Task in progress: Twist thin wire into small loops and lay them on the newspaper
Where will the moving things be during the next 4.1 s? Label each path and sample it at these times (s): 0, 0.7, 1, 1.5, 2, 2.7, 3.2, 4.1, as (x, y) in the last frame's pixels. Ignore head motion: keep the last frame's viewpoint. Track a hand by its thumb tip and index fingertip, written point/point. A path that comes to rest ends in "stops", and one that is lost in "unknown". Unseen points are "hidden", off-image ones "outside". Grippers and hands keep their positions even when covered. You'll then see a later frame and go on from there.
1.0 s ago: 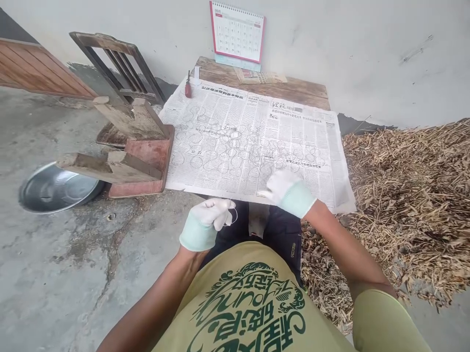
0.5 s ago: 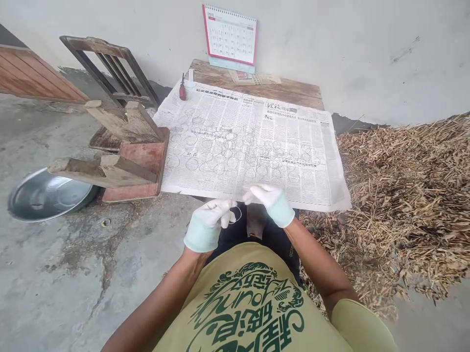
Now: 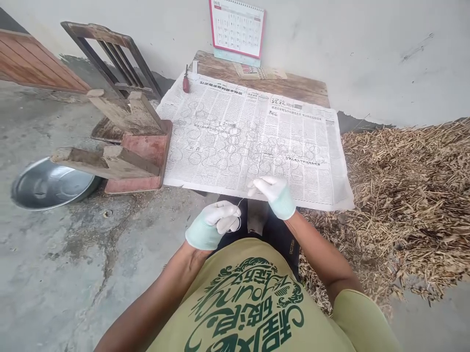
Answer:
thin wire loop: (237, 208) (240, 207) (241, 210) (241, 215) (240, 220) (244, 212) (246, 215) (239, 207)
right hand: (253, 180)/(246, 187) (245, 200)/(243, 211) (245, 201)/(247, 213) (242, 201)/(247, 204) (241, 206)/(251, 210) (259, 183)/(252, 188) (247, 177)/(242, 184) (244, 200)/(242, 210)

